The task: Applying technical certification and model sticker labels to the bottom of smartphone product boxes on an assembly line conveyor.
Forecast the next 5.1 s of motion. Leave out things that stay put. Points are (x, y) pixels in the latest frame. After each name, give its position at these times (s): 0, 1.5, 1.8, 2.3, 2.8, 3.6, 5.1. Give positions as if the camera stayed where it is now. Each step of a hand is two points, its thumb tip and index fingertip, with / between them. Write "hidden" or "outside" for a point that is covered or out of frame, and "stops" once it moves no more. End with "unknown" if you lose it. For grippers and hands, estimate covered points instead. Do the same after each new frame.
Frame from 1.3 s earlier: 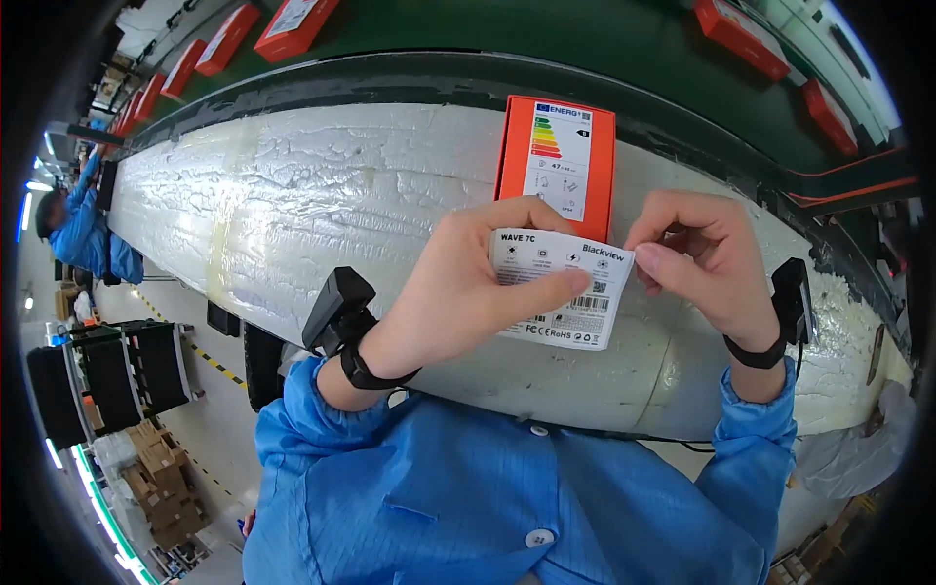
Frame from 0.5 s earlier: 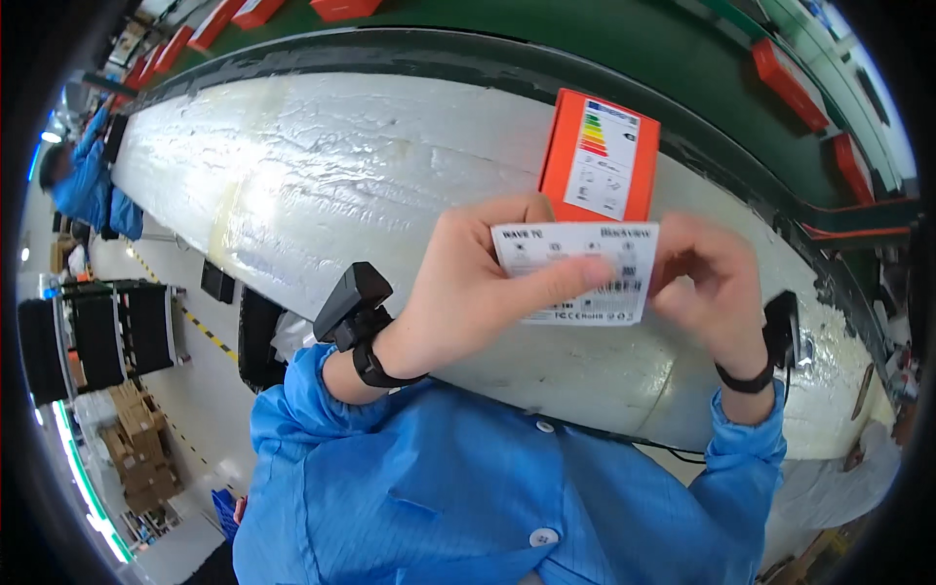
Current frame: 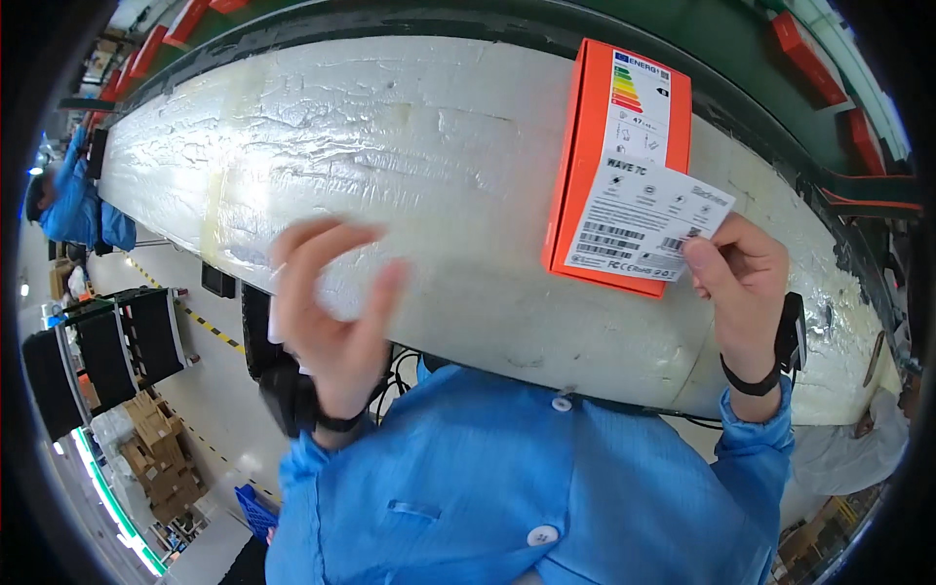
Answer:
orange phone box: (620, 164) (620, 164) (630, 168) (688, 233) (802, 23) stops
orange phone box: outside outside outside outside outside (639, 146) (639, 146)
white model sticker label: (648, 222) (626, 229) (614, 225) (725, 274) (811, 16) (811, 16) hidden
white model sticker label: hidden hidden hidden outside outside (704, 236) (636, 213)
left hand: (378, 257)/(353, 241) (572, 223)/(545, 220) (592, 108)/(559, 74) (604, 225)/(559, 182) outside (690, 274)/(664, 198) (527, 208)/(517, 187)
right hand: (691, 245)/(693, 250) (653, 243)/(672, 264) (671, 227)/(698, 241) (681, 303)/(704, 208) (715, 57)/(730, 12) (686, 249)/(697, 231) (692, 224)/(689, 235)

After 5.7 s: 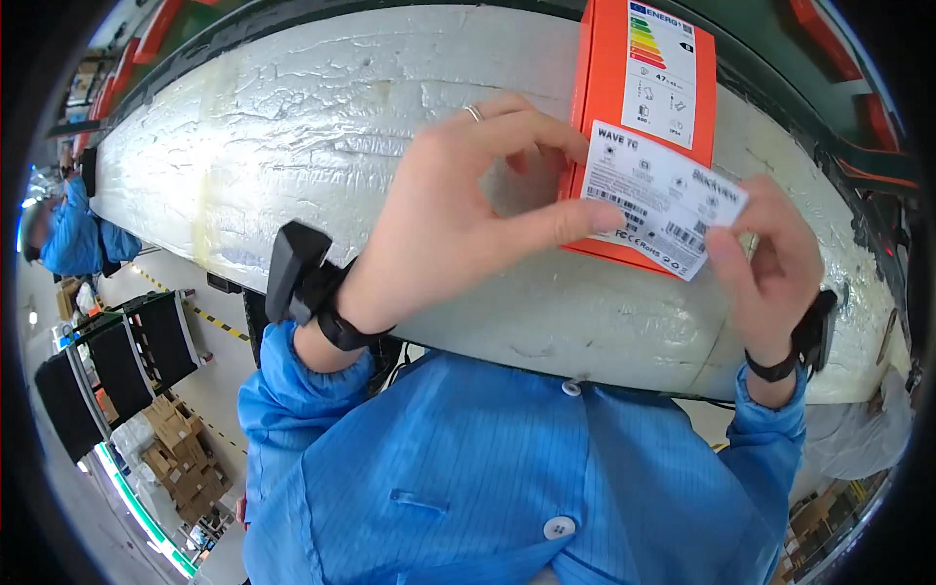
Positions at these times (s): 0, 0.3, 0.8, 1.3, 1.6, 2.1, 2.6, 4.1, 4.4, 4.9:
orange phone box: hidden hidden hidden hidden hidden hidden hidden (572, 50) (589, 172) (589, 172)
white model sticker label: (658, 200) (723, 208) (657, 193) (655, 197) (656, 201) (660, 204) (657, 202) hidden hidden hidden
white model sticker label: hidden hidden hidden hidden hidden hidden hidden (701, 37) (631, 181) (648, 231)
left hand: (589, 207)/(569, 167) (609, 262)/(604, 185) (599, 205)/(577, 212) (591, 214)/(568, 214) (592, 218)/(567, 216) (583, 216)/(560, 207) (571, 162)/(539, 130) (543, 111)/(499, 48) (669, 191)/(642, 135) (685, 242)/(670, 201)
right hand: (715, 223)/(711, 218) (782, 266)/(770, 231) (704, 192)/(705, 211) (701, 194)/(700, 215) (700, 198)/(703, 216) (704, 210)/(717, 223) (697, 193)/(727, 200) (737, 70)/(724, 74) (698, 207)/(693, 190) (716, 208)/(691, 199)

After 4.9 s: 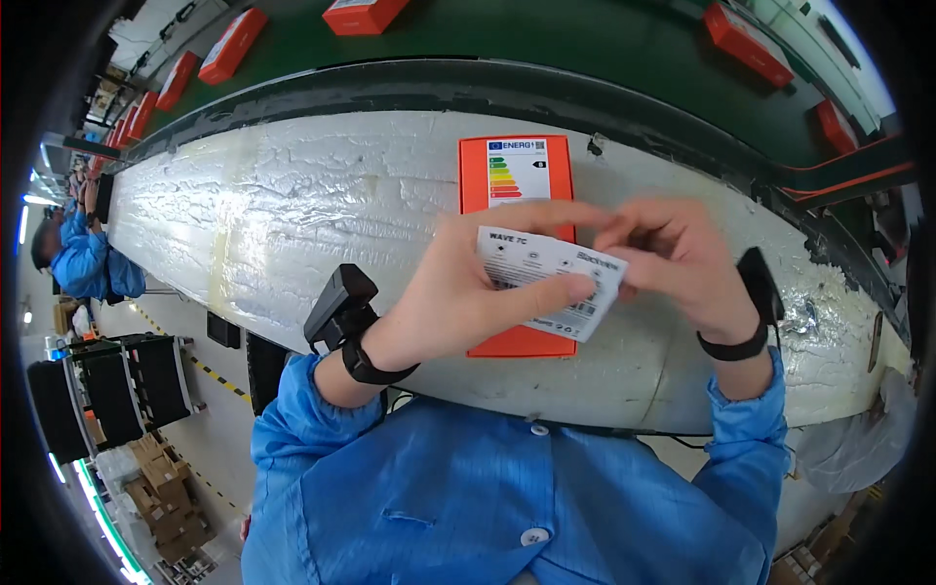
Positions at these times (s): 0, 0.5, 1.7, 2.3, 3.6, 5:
white model sticker label: (550, 282) (556, 277) (553, 290) (550, 296) (754, 26) hidden
white model sticker label: outside outside outside outside outside (550, 294)
left hand: (584, 287)/(575, 259) (405, 315)/(375, 348) (491, 306)/(478, 314) (489, 312)/(467, 319) outside (563, 276)/(554, 262)
right hand: (612, 258)/(596, 255) (596, 278)/(598, 277) (582, 291)/(587, 298) (577, 299)/(588, 302) (672, 48)/(674, 20) (629, 256)/(619, 251)

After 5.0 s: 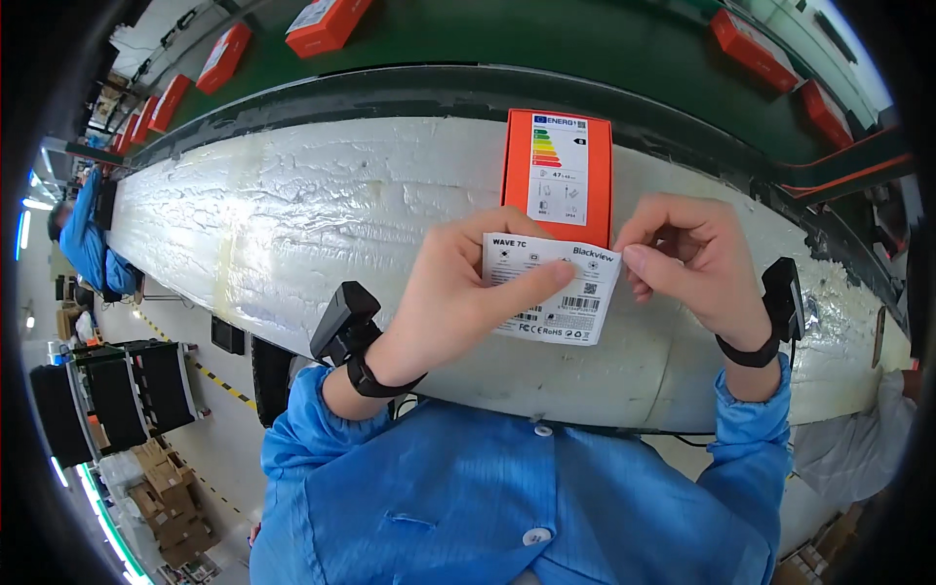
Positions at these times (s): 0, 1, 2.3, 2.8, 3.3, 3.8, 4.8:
orange phone box: (557, 183) (557, 183) (557, 183) (557, 183) (560, 218) (631, 247) (733, 43)
orange phone box: (328, 20) (328, 20) (328, 20) (328, 20) (328, 20) (328, 20) (526, 123)
white model sticker label: (550, 288) (632, 236) (562, 264) (563, 267) (562, 267) (684, 248) (743, 13)
white model sticker label: (312, 15) (312, 15) (312, 15) (312, 15) (312, 15) (312, 15) (604, 61)
left hand: (564, 275)/(555, 261) (290, 334)/(280, 351) (509, 255)/(506, 261) (513, 262)/(498, 264) (516, 144)/(497, 109) (545, 290)/(523, 261) (509, 155)/(479, 117)
right hand: (628, 254)/(619, 250) (665, 252)/(671, 258) (601, 260)/(613, 278) (596, 267)/(612, 279) (615, 253)/(644, 244) (634, 311)/(627, 209) (634, 98)/(629, 108)

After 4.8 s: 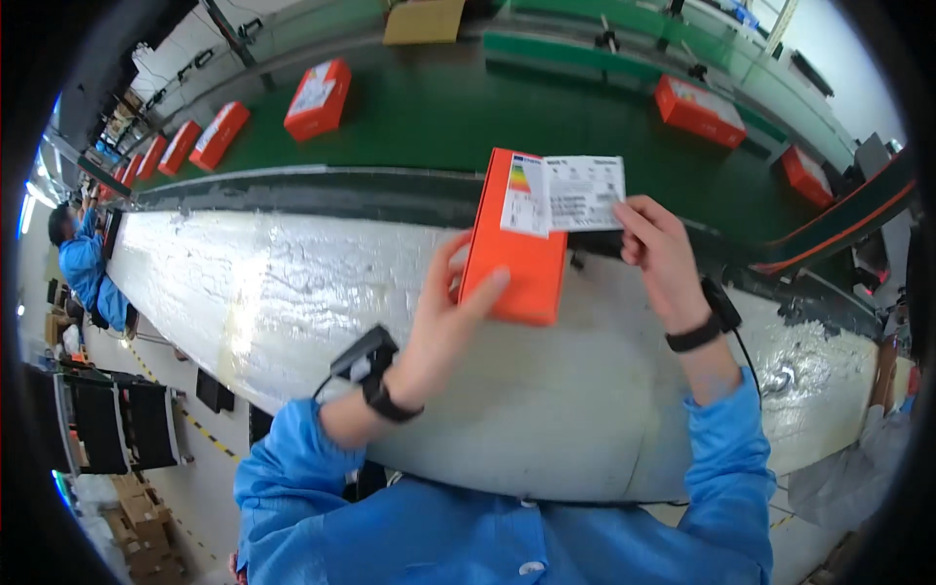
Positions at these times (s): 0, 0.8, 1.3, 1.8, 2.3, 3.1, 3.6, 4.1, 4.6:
orange phone box: (516, 237) (525, 318) (525, 318) (525, 318) (525, 318) (525, 318) (525, 318) (529, 316) (623, 339)
white model sticker label: (584, 193) (523, 374) (476, 388) (528, 360) (518, 365) (523, 365) (528, 365) (529, 362) (669, 334)
left hand: (500, 267)/(475, 226) (536, 381)/(538, 348) (496, 391)/(489, 363) (368, 395)/(351, 377) (491, 364)/(481, 368) (492, 362)/(484, 368) (492, 368)/(477, 370) (495, 237)/(484, 211) (528, 336)/(514, 301)
right hand: (613, 205)/(609, 213) (595, 354)/(587, 355) (545, 381)/(550, 378) (582, 362)/(586, 368) (564, 361)/(576, 372) (564, 362)/(578, 377) (560, 369)/(576, 379) (561, 363)/(573, 332) (622, 381)/(597, 316)

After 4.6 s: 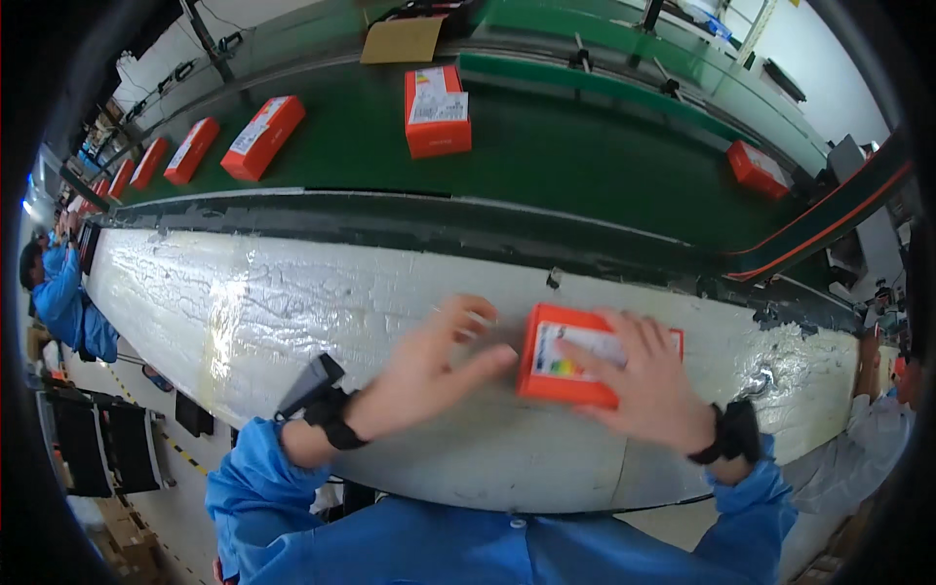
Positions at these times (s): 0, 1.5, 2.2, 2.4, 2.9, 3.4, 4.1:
orange phone box: (597, 358) (678, 182) stops
white model sticker label: (643, 351) (689, 177) hidden hidden hidden hidden hidden
white model sticker label: (439, 107) (485, 436) (452, 435) (448, 443) (453, 404) stops
left hand: (501, 359)/(485, 324) (518, 409)/(517, 377) (504, 405)/(509, 372) (412, 441)/(403, 451) (399, 416)/(387, 400) (460, 377)/(452, 385) (464, 386)/(448, 394)
right hand: (597, 398)/(569, 336) (566, 372)/(555, 370) (549, 384)/(540, 378) (549, 393)/(552, 392) (544, 374)/(547, 374) stops

